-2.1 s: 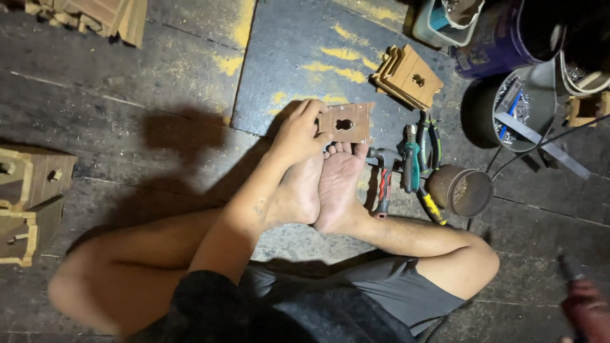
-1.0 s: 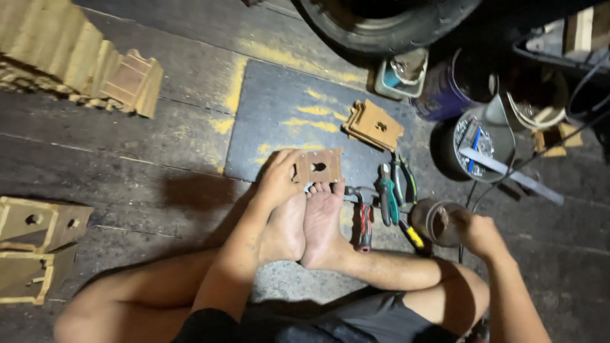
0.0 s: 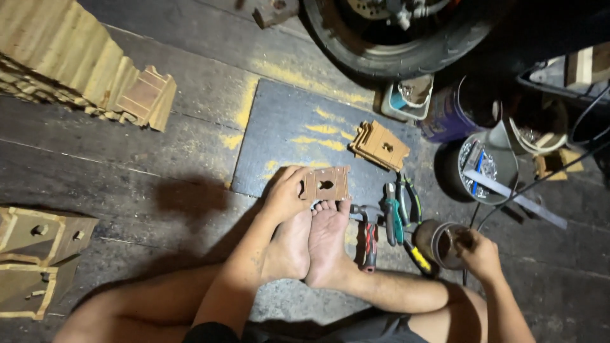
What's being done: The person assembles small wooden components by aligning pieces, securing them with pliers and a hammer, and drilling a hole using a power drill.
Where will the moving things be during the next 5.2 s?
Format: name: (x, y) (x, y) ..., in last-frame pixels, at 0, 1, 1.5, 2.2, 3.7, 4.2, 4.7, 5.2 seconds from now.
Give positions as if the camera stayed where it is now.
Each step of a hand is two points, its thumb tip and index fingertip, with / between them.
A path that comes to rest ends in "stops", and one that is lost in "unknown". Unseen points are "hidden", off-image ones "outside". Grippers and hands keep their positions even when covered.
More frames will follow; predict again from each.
red-handled claw hammer: (370, 236) (370, 236) (370, 236) (370, 236) (372, 227) (389, 205) (337, 218) (338, 212)
right hand: (455, 243)/(460, 238) (438, 248)/(441, 247) (445, 241)/(447, 236) (379, 208)/(383, 204) (368, 246)/(385, 238) (390, 208)/(381, 202) (324, 241)/(330, 223) (331, 239)/(339, 213)

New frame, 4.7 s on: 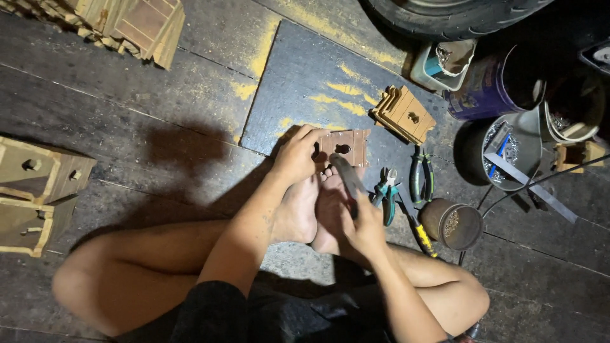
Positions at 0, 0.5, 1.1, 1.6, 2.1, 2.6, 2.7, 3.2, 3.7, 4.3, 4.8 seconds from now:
red-handled claw hammer: (349, 186) (351, 180) (360, 187) (356, 193) (356, 185) (367, 206) (385, 220) (389, 250) stops
left hand: (320, 164)/(327, 136) (317, 166)/(326, 138) (322, 161)/(324, 139) (321, 166)/(326, 136) (313, 159)/(324, 136) (323, 163)/(325, 133) (324, 162)/(326, 129) (343, 170)/(343, 124) (337, 166)/(337, 121) (341, 166)/(340, 118) (336, 166)/(336, 125)
right hand: (334, 208)/(343, 191) (342, 207)/(354, 181) (346, 209)/(354, 195) (342, 215)/(349, 206) (344, 213)/(353, 198) (357, 223)/(371, 197) (373, 237)/(386, 211) (446, 228)/(446, 218) (435, 218)/(437, 215) (451, 222)/(453, 210) (393, 177)/(400, 171)

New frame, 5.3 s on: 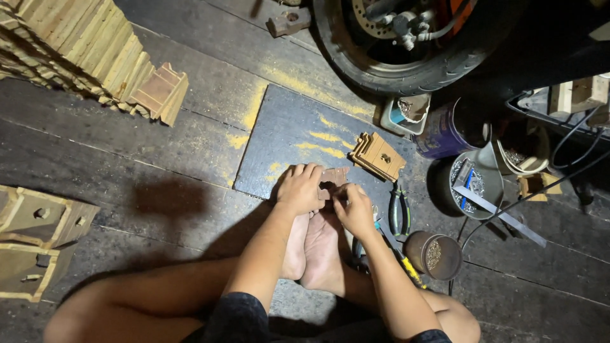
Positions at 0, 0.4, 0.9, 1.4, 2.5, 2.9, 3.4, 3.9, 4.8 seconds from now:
red-handled claw hammer: (360, 262) (369, 271) (378, 280) (382, 275) (351, 218) (361, 224) (350, 216) (344, 222) (347, 211)
right hand: (335, 201)/(339, 196) (330, 204)/(338, 196) (371, 279)/(380, 286) (381, 287)/(381, 279) (347, 239)/(350, 220) (353, 249)/(361, 233) (350, 241)/(356, 221) (348, 247)/(354, 229) (348, 240)/(351, 212)

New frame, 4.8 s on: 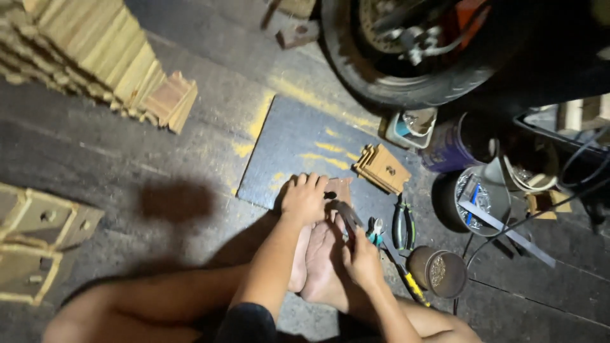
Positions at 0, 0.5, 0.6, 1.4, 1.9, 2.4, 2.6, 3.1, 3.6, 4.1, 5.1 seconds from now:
wooden box assembly with keyhole: (335, 191) (342, 189) (350, 190) (359, 253) (331, 198) (327, 203) (326, 205) (321, 215) (334, 215) stops
red-handled claw hammer: (348, 224) (382, 269) (382, 272) (438, 300) stops
light wooden panel with keyhole: (387, 170) (387, 170) (387, 170) (387, 170) (387, 170) (382, 168) (387, 170) (328, 199) (337, 208) stops
left hand: (319, 208)/(326, 180) (348, 216)/(331, 176) (357, 220)/(340, 176) (355, 286)/(334, 212) (319, 207)/(319, 205) (314, 217)/(316, 211) (304, 217)/(311, 214) (306, 208)/(314, 184) (329, 228)/(340, 194) stops
right hand: (349, 253)/(352, 225) (375, 284)/(384, 256) (376, 283)/(383, 257) (350, 279)/(380, 239) (337, 220)/(353, 184) (383, 189)/(397, 166) (383, 191)/(399, 173) (329, 220)/(348, 189) (394, 252)/(415, 237) (428, 274)/(430, 259) (438, 265)/(443, 264)

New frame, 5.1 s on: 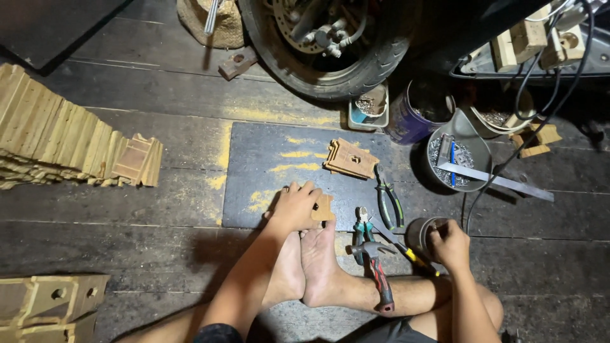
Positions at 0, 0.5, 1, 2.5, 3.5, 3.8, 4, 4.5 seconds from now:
red-handled claw hammer: (377, 274) (377, 274) (377, 274) (371, 279) (370, 250) (368, 247) (362, 238) (355, 229)
right hand: (434, 232)/(440, 228) (366, 222)/(367, 213) (331, 215)/(331, 209) (357, 245)/(372, 239) (360, 262)/(371, 236) (353, 261)/(363, 228) (347, 255)/(355, 231) (345, 251)/(352, 248)

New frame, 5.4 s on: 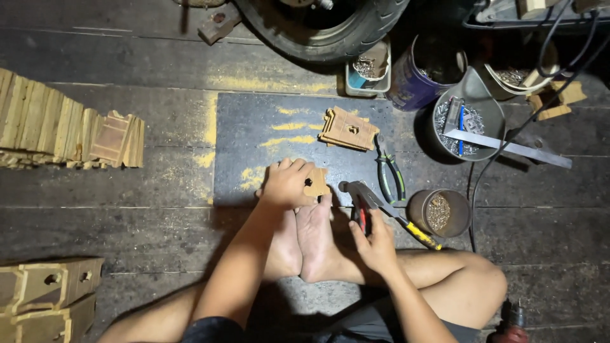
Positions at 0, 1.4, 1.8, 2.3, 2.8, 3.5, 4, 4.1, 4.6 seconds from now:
wooden box assembly with keyhole: (314, 188) (313, 187) (313, 188) (313, 185) (313, 187) (312, 189) (302, 165) (307, 167) (311, 184)
red-handled claw hammer: (362, 210) (353, 208) (340, 207) (339, 205) (340, 208) (393, 198) (386, 205) stops
light wooden panel with keyhole: (314, 181) (313, 180) (313, 181) (313, 178) (313, 181) (313, 185) (302, 159) (306, 161) (310, 179)
left hand: (315, 203)/(313, 167) (314, 203)/(312, 167) (313, 202)/(312, 167) (320, 198)/(313, 168) (316, 199)/(313, 166) (307, 188)/(318, 172) (321, 185)/(292, 153) (312, 190)/(292, 152) (295, 203)/(299, 170)
right hand: (353, 224)/(362, 218) (338, 223)/(345, 222) (332, 224)/(339, 220) (338, 226)/(339, 216) (341, 227)/(341, 214) (386, 204)/(402, 191) (443, 206)/(441, 200) (438, 208)/(434, 199) (433, 210)/(435, 209)

